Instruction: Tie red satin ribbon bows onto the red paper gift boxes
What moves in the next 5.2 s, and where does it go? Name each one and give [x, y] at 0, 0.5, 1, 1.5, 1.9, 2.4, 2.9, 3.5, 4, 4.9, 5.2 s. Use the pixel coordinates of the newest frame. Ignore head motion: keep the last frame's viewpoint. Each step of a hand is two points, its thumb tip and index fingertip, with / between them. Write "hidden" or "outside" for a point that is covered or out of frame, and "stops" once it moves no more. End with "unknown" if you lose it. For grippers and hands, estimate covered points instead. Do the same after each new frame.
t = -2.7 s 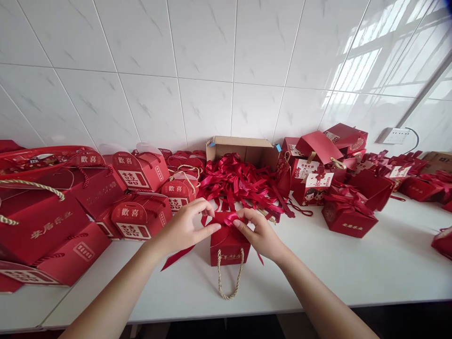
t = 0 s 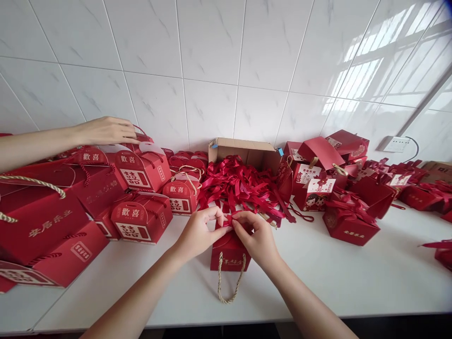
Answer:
red satin ribbon: [228, 221] [229, 222] [231, 222] [231, 224] [229, 224] [235, 234] [232, 240] [224, 247] stops
left hand: [231, 225]/[220, 228] [226, 224]/[220, 230] [227, 223]/[224, 225] [226, 226]/[225, 224] [225, 232]/[229, 229] [227, 229]/[227, 233] [227, 234]/[231, 237] [219, 227]/[225, 231] [222, 241]/[225, 236] [229, 234]/[219, 237] [231, 227]/[221, 239]
right hand: [234, 222]/[232, 221] [232, 228]/[228, 221] [234, 225]/[232, 229] [232, 229]/[230, 237] [231, 228]/[228, 233] [248, 237]/[240, 230] [235, 229]/[234, 224] [245, 240]/[223, 245] [245, 240]/[223, 247] stops

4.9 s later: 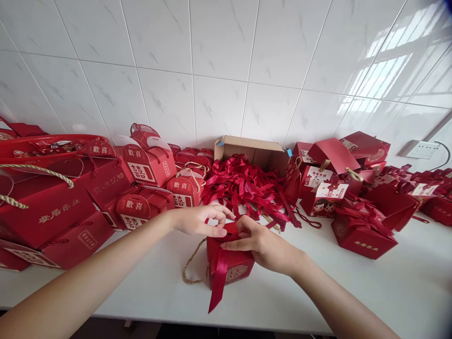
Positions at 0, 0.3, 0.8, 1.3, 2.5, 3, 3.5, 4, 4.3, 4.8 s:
red gift box with gold rope handle: [230, 257] [230, 258] [230, 258] [232, 258] [229, 259] [229, 261] [228, 261] [230, 264] [229, 265] [229, 248]
red satin ribbon: [224, 248] [224, 246] [228, 237] [229, 236] [232, 242] [232, 238] [232, 240] [236, 241] [237, 240] [236, 228]
left hand: [228, 235]/[219, 238] [231, 228]/[220, 240] [229, 231]/[218, 236] [239, 235]/[220, 232] [239, 236]/[229, 235] [239, 230]/[229, 233] [240, 235]/[229, 234] [239, 240]/[231, 234] [240, 239]/[230, 236] [240, 226]/[230, 224]
right hand: [245, 243]/[221, 250] [244, 244]/[221, 250] [246, 233]/[236, 226] [241, 225]/[239, 212] [250, 238]/[250, 234] [246, 229]/[243, 225] [249, 226]/[252, 228] [256, 222]/[258, 225] [247, 232]/[247, 232] [247, 215]/[252, 227]

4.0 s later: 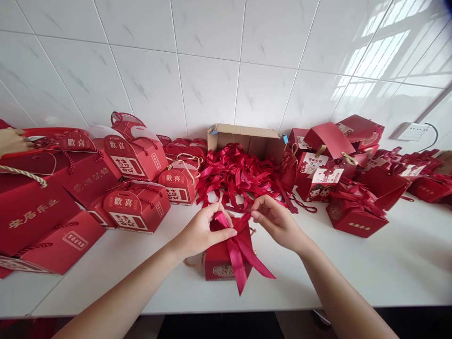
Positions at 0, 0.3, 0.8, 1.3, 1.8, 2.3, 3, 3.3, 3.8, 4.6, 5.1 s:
red gift box with gold rope handle: [228, 255] [228, 257] [227, 240] [232, 241] [234, 240] [233, 242] [233, 244] [232, 242] [232, 242] [294, 228] [374, 177]
red satin ribbon: [234, 233] [235, 231] [234, 219] [237, 222] [236, 216] [229, 219] [230, 222] [230, 218] [230, 221] [301, 206] [390, 152]
left hand: [237, 231]/[228, 225] [237, 230]/[228, 227] [237, 216]/[227, 215] [240, 219]/[223, 218] [235, 213]/[220, 221] [226, 212]/[217, 222] [222, 214]/[215, 220] [225, 207]/[212, 222] [209, 190]/[216, 199] [208, 190]/[209, 194] [217, 196]/[213, 197]
right hand: [254, 212]/[256, 214] [245, 223]/[245, 223] [244, 205]/[250, 217] [249, 205]/[253, 218] [250, 206]/[249, 198] [233, 224]/[230, 225] [237, 226]/[243, 227] [236, 217]/[233, 222] [235, 222]/[234, 232] [307, 205]/[308, 209] [393, 146]/[400, 157]

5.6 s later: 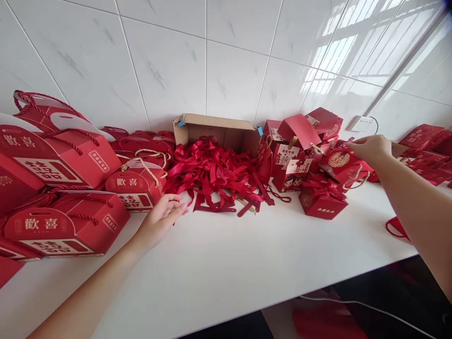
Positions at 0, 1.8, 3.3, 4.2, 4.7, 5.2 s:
red gift box with red rope handle: [60, 158] [66, 159] [212, 235] [209, 229] [204, 227] [207, 225]
red satin ribbon: hidden hidden [213, 175] [253, 148] [308, 178] [259, 213]
left hand: [188, 203]/[183, 202] [96, 164]/[32, 127] [193, 270]/[183, 203] [192, 258]/[179, 202] [187, 249]/[178, 200] [208, 203]/[205, 204]

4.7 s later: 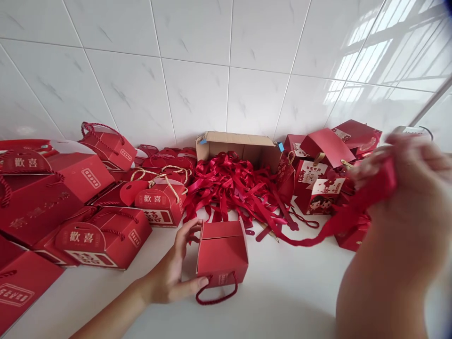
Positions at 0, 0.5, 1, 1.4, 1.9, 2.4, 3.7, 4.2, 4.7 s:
red gift box with red rope handle: [222, 252] [226, 254] [228, 255] [228, 255] [228, 255] [220, 253] [235, 249] stops
red satin ribbon: [350, 213] [285, 247] [283, 244] [282, 244] [272, 250] [257, 228] [269, 245] [293, 211] [255, 235]
left hand: [204, 277]/[198, 220] [228, 229]/[225, 229] [237, 235]/[241, 235] [237, 234]/[240, 236] [232, 221]/[232, 232] [201, 239]/[182, 243] [208, 231]/[206, 239] [221, 227]/[201, 234] [213, 223]/[196, 229]
right hand: [388, 149]/[375, 144] [259, 246]/[249, 222] [255, 246]/[250, 221] [252, 248]/[249, 223] [249, 234]/[244, 218] [253, 208]/[255, 215] [245, 213]/[255, 224] [350, 147]/[338, 158] [236, 215]/[253, 219]

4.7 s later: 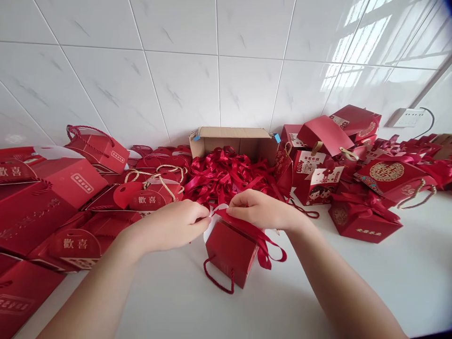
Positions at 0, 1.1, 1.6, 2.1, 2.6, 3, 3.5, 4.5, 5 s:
red gift box with red rope handle: [232, 248] [233, 252] [233, 251] [217, 249] [221, 245] stops
red satin ribbon: [251, 231] [241, 230] [234, 229] [222, 224] [221, 219] [221, 220] [221, 219] [217, 221] [211, 225]
left hand: [208, 221]/[190, 229] [205, 217]/[191, 228] [166, 167]/[168, 168] [202, 217]/[191, 226] [194, 225]/[187, 228] [190, 225]/[178, 234] unknown
right hand: [230, 212]/[248, 215] [220, 215]/[234, 226] [265, 249]/[268, 229] [254, 223]/[241, 209] [259, 211]/[255, 216] [249, 218]/[268, 222] [267, 210]/[288, 214] [305, 171]/[302, 170] [291, 140]/[293, 144]

